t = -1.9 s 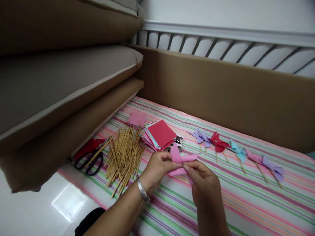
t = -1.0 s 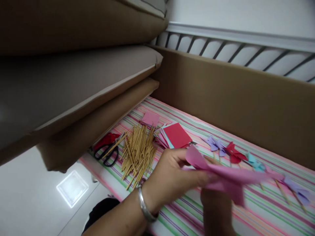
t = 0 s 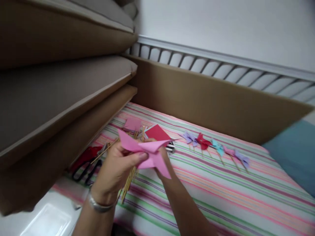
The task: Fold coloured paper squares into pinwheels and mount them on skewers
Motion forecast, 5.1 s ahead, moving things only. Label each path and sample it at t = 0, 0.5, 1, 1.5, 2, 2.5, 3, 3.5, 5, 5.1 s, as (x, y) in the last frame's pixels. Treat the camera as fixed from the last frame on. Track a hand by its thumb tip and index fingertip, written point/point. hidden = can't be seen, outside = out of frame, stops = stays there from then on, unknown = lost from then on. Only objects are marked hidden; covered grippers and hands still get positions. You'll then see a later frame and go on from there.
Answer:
pink paper pinwheel: (147, 153) (198, 174) (218, 179) (220, 179) (216, 177) (216, 178) (215, 178) (215, 177) (209, 173) (210, 172)
wooden skewer: hidden (196, 158) (215, 167) (213, 169) (211, 170) (211, 170) (210, 170) (211, 170) (205, 167) (205, 167)
left hand: (148, 152)/(147, 145) (194, 172)/(192, 172) (210, 176)/(208, 176) (207, 176)/(208, 176) (201, 172)/(209, 174) (200, 171)/(205, 172) stops
right hand: (145, 148)/(139, 146) (197, 160)/(188, 159) (212, 168)/(206, 167) (209, 170)/(206, 169) (204, 173)/(203, 169) (205, 172)/(203, 168) (203, 173)/(202, 168) (204, 173)/(203, 168) (204, 173)/(203, 173) (204, 173)/(203, 172)

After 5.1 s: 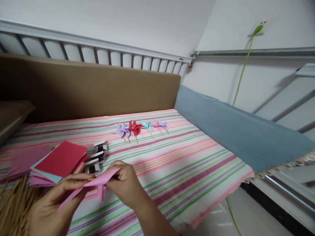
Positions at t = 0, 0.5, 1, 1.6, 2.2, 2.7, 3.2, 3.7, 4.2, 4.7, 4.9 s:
pink paper pinwheel: (96, 182) (85, 175) (147, 126) (142, 126) stops
wooden skewer: (93, 178) (114, 175) (149, 138) (145, 137) stops
red paper square: (62, 159) (62, 159) (62, 159) (62, 159) (56, 161) (58, 158) (56, 179) (77, 172) (74, 172) (67, 174) (69, 172)
right hand: (103, 180)/(98, 182) (120, 177)/(118, 178) (148, 142)/(149, 142) (141, 143)/(140, 143) (59, 178)/(66, 162) (63, 168)/(62, 164) (81, 188)/(67, 187) (108, 168)/(105, 163) (93, 182)/(93, 169) (89, 185)/(90, 171) (91, 179)/(97, 166)

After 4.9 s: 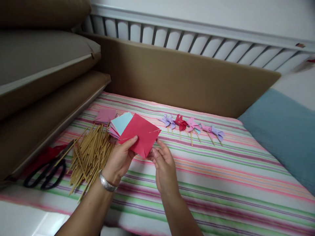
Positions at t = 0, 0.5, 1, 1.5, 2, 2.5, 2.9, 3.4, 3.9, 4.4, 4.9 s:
red paper square: (140, 135) (163, 134) (139, 138) (138, 135) (139, 135) (141, 137) (147, 141) (151, 144) (151, 148) (156, 150) (137, 142)
left hand: (138, 136)/(139, 131) (143, 139)/(145, 134) (137, 137)/(139, 133) (134, 134)/(136, 126) (135, 135)/(138, 128) (137, 137)/(138, 131) (145, 141)/(145, 138) (150, 144)/(150, 141) (152, 149)/(148, 140) (155, 151)/(155, 148) (138, 141)/(136, 139)
right hand: (153, 149)/(155, 140) (168, 146)/(166, 144) (151, 154)/(145, 147) (154, 153)/(150, 148) (150, 154)/(142, 150) (147, 155)/(141, 153) (151, 150)/(149, 151) (154, 149)/(153, 150) (155, 150)/(161, 135) (156, 149)/(160, 137) (155, 154)/(150, 145)

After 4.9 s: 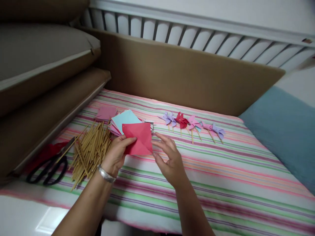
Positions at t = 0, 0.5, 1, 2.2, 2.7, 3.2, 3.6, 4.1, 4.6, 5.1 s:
red paper square: (138, 139) (140, 141) (139, 140) (148, 147) (149, 147) (153, 152) (156, 161) (161, 149) (151, 146) (141, 140)
left hand: (139, 138)/(137, 137) (141, 140)/(139, 139) (140, 140)/(137, 138) (152, 148)/(151, 146) (152, 149)/(151, 147) (152, 157)/(150, 156) (155, 164)/(152, 165) (157, 149)/(156, 151) (152, 145)/(151, 145) (141, 138)/(139, 137)
right hand: (156, 152)/(151, 142) (151, 154)/(147, 153) (152, 152)/(147, 151) (153, 149)/(152, 150) (154, 149)/(153, 150) (160, 151)/(164, 132) (159, 162)/(152, 143) (161, 147)/(165, 135) (160, 145)/(164, 133) (157, 151)/(151, 145)

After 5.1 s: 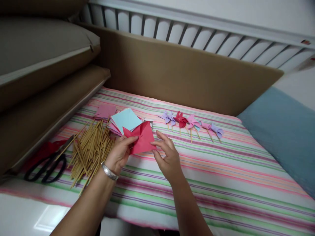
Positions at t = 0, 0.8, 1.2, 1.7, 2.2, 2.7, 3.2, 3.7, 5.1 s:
red paper square: (141, 138) (149, 147) (150, 147) (154, 158) (155, 155) (155, 147) (144, 141) (137, 138) (146, 146)
left hand: (141, 137)/(139, 136) (152, 146)/(150, 145) (153, 149)/(152, 146) (153, 160)/(153, 161) (153, 157)/(155, 145) (158, 147)/(157, 145) (146, 140)/(144, 139) (137, 136)/(136, 135) (150, 150)/(149, 148)
right hand: (157, 150)/(150, 144) (152, 148)/(151, 148) (153, 148)/(152, 149) (158, 157)/(152, 142) (158, 156)/(153, 143) (157, 144)/(162, 135) (154, 147)/(156, 135) (148, 152)/(143, 146) (152, 150)/(150, 151)

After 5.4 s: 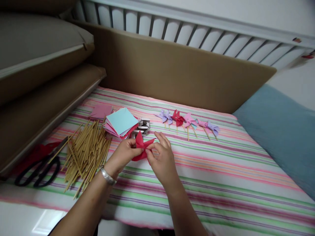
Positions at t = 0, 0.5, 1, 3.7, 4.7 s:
red paper square: (143, 147) (139, 144) (148, 150) (100, 131) (106, 133)
left hand: (147, 150)/(147, 148) (141, 146)/(141, 143) (147, 150)/(148, 147) (101, 131)/(103, 126) (107, 134)/(109, 129)
right hand: (149, 150)/(147, 150) (156, 142)/(161, 134) (147, 148)/(146, 146) (128, 134)/(129, 130) (137, 164)/(134, 163)

